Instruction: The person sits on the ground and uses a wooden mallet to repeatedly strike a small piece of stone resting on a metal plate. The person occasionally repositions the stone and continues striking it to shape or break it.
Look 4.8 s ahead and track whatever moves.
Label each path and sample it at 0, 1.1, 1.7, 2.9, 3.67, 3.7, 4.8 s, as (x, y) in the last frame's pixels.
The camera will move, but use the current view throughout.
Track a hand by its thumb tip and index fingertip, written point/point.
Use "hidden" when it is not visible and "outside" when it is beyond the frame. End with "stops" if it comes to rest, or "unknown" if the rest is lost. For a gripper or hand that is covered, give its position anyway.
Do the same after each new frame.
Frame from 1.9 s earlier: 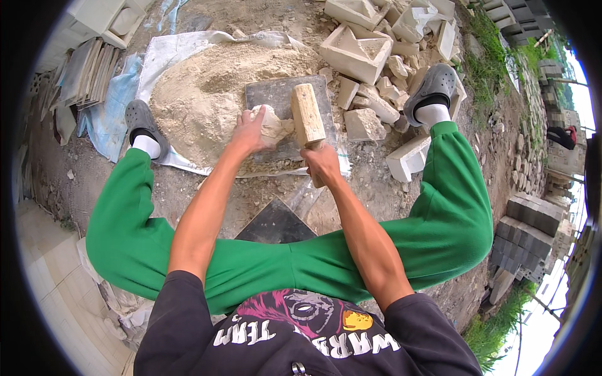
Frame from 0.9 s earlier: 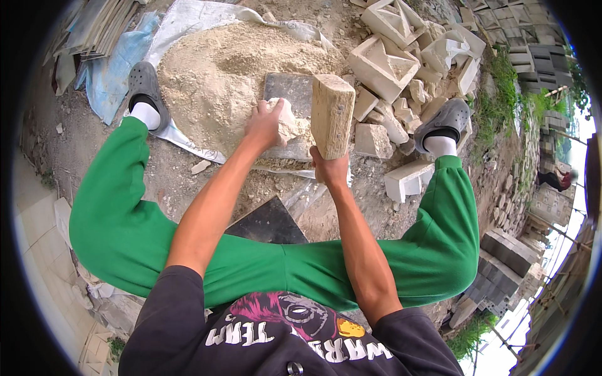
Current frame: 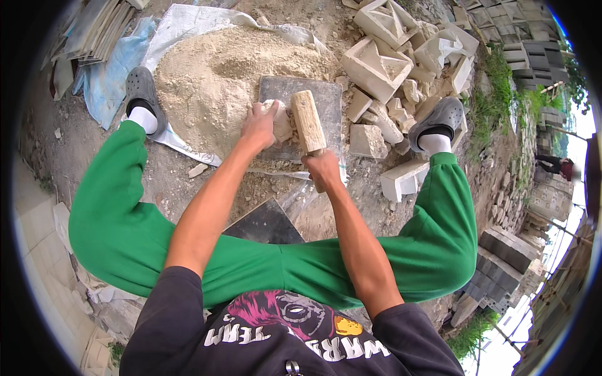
wooden mallet: (309, 126) (321, 116) (343, 115) (313, 108) (343, 117) (345, 121) (322, 112)
left hand: (277, 144)/(277, 102) (279, 143)/(266, 98) (300, 154)/(301, 149) (287, 136)/(274, 99) (277, 119)/(261, 109) (276, 120)/(261, 110) (270, 125)/(254, 117)
right hand: (304, 159)/(311, 162) (308, 151)/(312, 154) (329, 147)/(330, 149) (305, 143)/(310, 150) (324, 149)/(327, 152) (326, 150)/(329, 154) (309, 145)/(311, 151)

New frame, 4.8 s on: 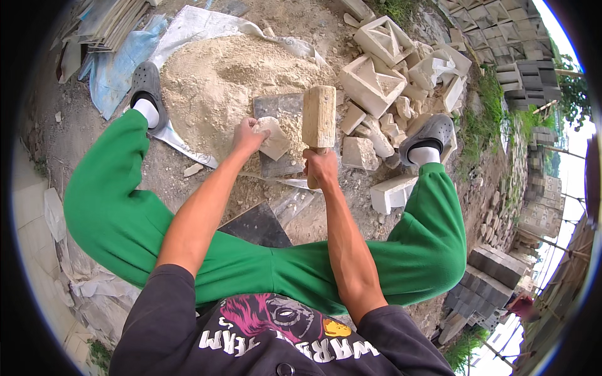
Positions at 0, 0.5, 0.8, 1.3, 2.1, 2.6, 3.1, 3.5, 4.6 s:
wooden mallet: (319, 122) (308, 130) (314, 126) (315, 126) (307, 133) (316, 129) (318, 130) (320, 129) (302, 129)
pale stone chunk: (272, 137) (274, 137) (274, 137) (270, 138) (269, 124) stops
left hand: (268, 132)/(253, 123) (271, 132)/(257, 122) (272, 131)/(256, 122) (267, 131)/(258, 134) (274, 146)/(264, 115) (267, 135)/(262, 115) stops
right hand: (304, 153)/(306, 159) (302, 159)/(308, 162) (308, 159)/(314, 163) (305, 159)/(309, 165) (294, 164)/(297, 169) (297, 156)/(301, 162) (296, 158)/(300, 161) (294, 157)/(298, 160) (296, 164)/(300, 169)

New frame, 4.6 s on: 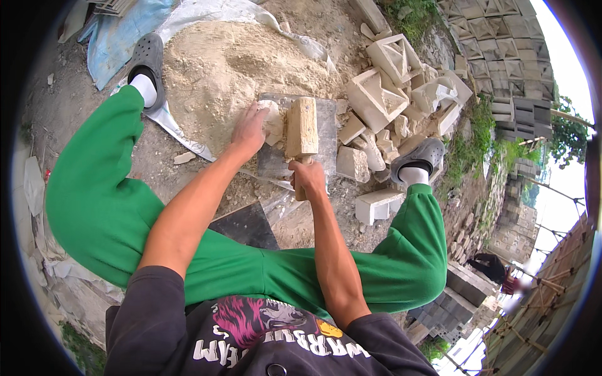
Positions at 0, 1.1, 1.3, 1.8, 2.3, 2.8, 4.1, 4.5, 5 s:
wooden mallet: (302, 132) (307, 135) (315, 130) (320, 130) (309, 136) (308, 135) (319, 138) (300, 135) (308, 136)
pale stone chunk: (270, 120) (264, 113) (265, 113) (266, 114) (271, 118) (268, 123) (267, 133) (264, 130) (263, 130)
left hand: (264, 130)/(264, 108) (275, 148)/(276, 146) (278, 147)/(280, 145) (290, 134)/(290, 127) (273, 125)/(266, 102) (271, 127)/(251, 100) (260, 123)/(246, 115) (256, 118)/(243, 112) (256, 117)/(243, 109)
right hand: (291, 166)/(294, 172) (296, 166)/(298, 172) (298, 159)/(300, 166) (303, 162)/(305, 168) (296, 167)/(297, 174) (296, 168)/(297, 173) (299, 165)/(299, 169) (290, 169)/(293, 174) (292, 165)/(295, 170)

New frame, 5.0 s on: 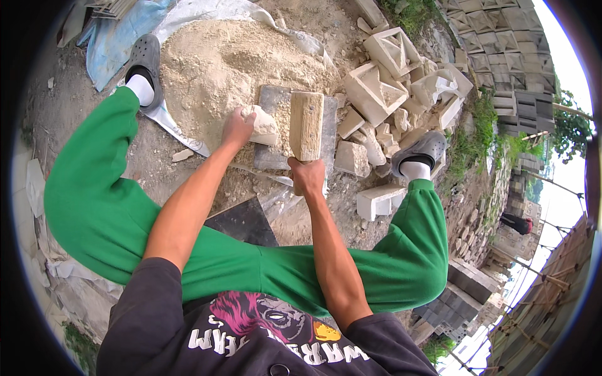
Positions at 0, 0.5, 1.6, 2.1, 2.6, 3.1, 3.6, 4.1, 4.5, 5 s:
wooden mallet: (306, 131) (295, 137) (312, 123) (303, 122) (315, 111) (311, 110) (315, 107) (301, 117) (310, 112) (303, 117)
left hand: (254, 113)/(240, 106) (253, 114)/(241, 108) (260, 129)/(250, 103) (261, 129)/(258, 100) (263, 126)/(265, 100) (262, 127)/(255, 106) stops
right hand: (290, 160)/(294, 166) (288, 168)/(293, 173) (289, 154)/(291, 159) (286, 148)/(290, 153) (297, 143)/(302, 151) (294, 140)/(299, 145) (294, 139)/(299, 143) (288, 143)/(296, 144) (292, 140)/(298, 144) (289, 144)/(294, 148)

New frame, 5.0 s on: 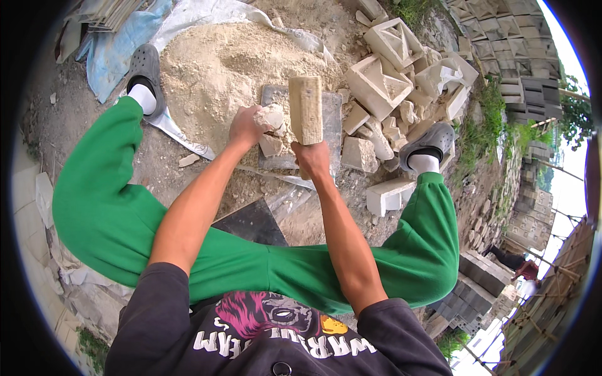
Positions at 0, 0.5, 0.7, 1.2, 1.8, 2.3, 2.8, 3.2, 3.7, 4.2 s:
wooden mallet: (306, 115) (320, 107) (320, 107) (323, 129) (308, 134) (310, 133) (322, 135) (319, 134) (304, 127) (300, 116)
small pale stone fragment: (270, 146) (270, 146) (270, 146) (275, 138) (281, 136) (281, 136) (279, 134) stops
left hand: (268, 126)/(259, 108) (270, 127)/(253, 108) (267, 125)/(248, 109) (277, 148)/(268, 118) (281, 143)/(275, 114) (280, 144)/(273, 114) (278, 142)/(274, 113) (277, 141)/(273, 114) stops
right hand: (294, 143)/(299, 147) (309, 145)/(313, 149) (307, 144)/(311, 148) (309, 163)/(312, 167) (304, 167)/(310, 169) (306, 167)/(311, 171) (304, 164)/(308, 165) (303, 165)/(309, 169) (303, 162)/(310, 168) (299, 150)/(306, 155)

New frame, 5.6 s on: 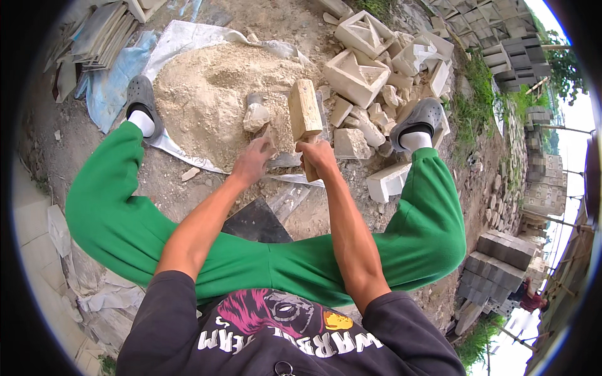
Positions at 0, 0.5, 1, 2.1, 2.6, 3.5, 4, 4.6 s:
wooden mallet: (305, 115) (300, 108) (312, 106) (291, 121) (311, 105) (305, 108) (298, 118) (295, 125)
left hand: (264, 160)/(275, 149) (270, 144)/(271, 131) (273, 144)/(273, 135) (271, 144)/(272, 134) (272, 139)/(271, 133) (274, 140)/(272, 134) (271, 138)/(271, 135) (267, 143)/(270, 136)

